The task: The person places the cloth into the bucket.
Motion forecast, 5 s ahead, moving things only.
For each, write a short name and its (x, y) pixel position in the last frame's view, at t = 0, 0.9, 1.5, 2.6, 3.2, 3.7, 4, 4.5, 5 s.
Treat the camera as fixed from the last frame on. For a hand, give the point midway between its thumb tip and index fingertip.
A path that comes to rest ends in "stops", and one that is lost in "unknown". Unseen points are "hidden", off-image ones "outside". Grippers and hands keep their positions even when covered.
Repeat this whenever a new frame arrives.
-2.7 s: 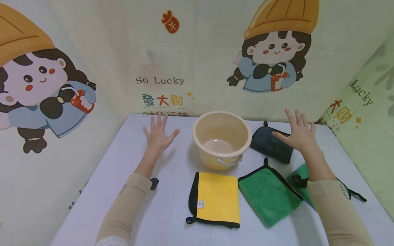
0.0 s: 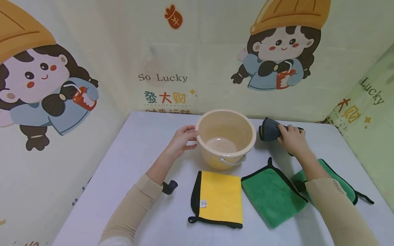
dark gray cloth: (275, 131) (250, 113) (225, 124) (219, 128) (218, 130) (217, 138) (225, 137) stops
right hand: (281, 133) (256, 117) (227, 128) (216, 139) (216, 142) (217, 140) (227, 129) (270, 125) (306, 145)

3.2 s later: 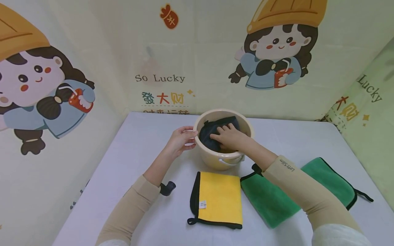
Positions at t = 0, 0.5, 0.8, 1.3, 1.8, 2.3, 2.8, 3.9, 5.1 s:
dark gray cloth: (216, 131) (214, 138) (222, 137) stops
green cloth with black trim: (326, 183) (326, 183) (326, 183) (326, 183) (326, 183) (326, 183) (326, 183) (321, 183) (322, 169)
right hand: (214, 142) (215, 140) (225, 129) (268, 125) (304, 144) (317, 168) (320, 180) (320, 187) (330, 173)

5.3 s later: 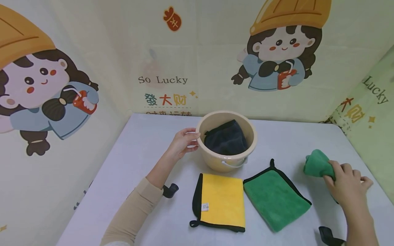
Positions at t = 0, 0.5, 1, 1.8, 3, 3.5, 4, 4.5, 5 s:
green cloth with black trim: (324, 166) (312, 145) (292, 129) (254, 121) (221, 128) (217, 133) (216, 136) (216, 139) (217, 140)
right hand: (331, 170) (321, 149) (302, 131) (260, 123) (225, 131) (218, 136) (217, 139) (218, 142) (219, 145)

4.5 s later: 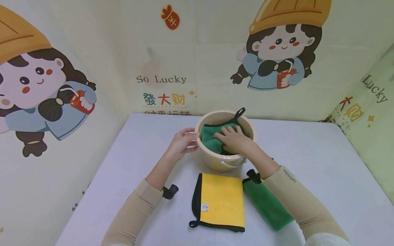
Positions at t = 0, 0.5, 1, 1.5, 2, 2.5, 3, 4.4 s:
green cloth with black trim: (215, 139) (217, 140) (223, 139) stops
green cloth with black trim: (269, 204) (269, 204) (269, 204) (269, 204) (269, 204) (269, 204) (269, 204) (275, 191)
right hand: (218, 142) (218, 144) (218, 134) (252, 131) (275, 158) (274, 181) (270, 193) (274, 198)

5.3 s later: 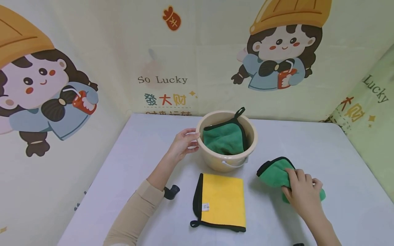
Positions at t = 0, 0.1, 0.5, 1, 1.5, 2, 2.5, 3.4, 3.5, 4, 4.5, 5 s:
green cloth with black trim: (283, 176) (283, 172) (284, 155) (275, 135) (249, 123) (230, 126) (221, 130) (218, 136) (218, 135) (220, 137) (221, 139) (228, 138)
right hand: (288, 180) (289, 176) (291, 160) (280, 138) (252, 127) (229, 128) (220, 133) (217, 141) (217, 141) (218, 144) (217, 142) (235, 140)

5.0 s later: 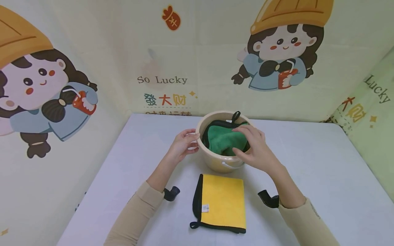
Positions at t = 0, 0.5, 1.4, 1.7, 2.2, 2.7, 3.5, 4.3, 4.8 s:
yellow cloth with black trim: (221, 203) (221, 203) (221, 203) (221, 203) (221, 203) (221, 202) (221, 196) (231, 185) (240, 177)
right hand: (235, 141) (248, 167) (230, 201) (226, 210) (226, 215) (228, 211) (231, 201) (243, 185) (256, 173)

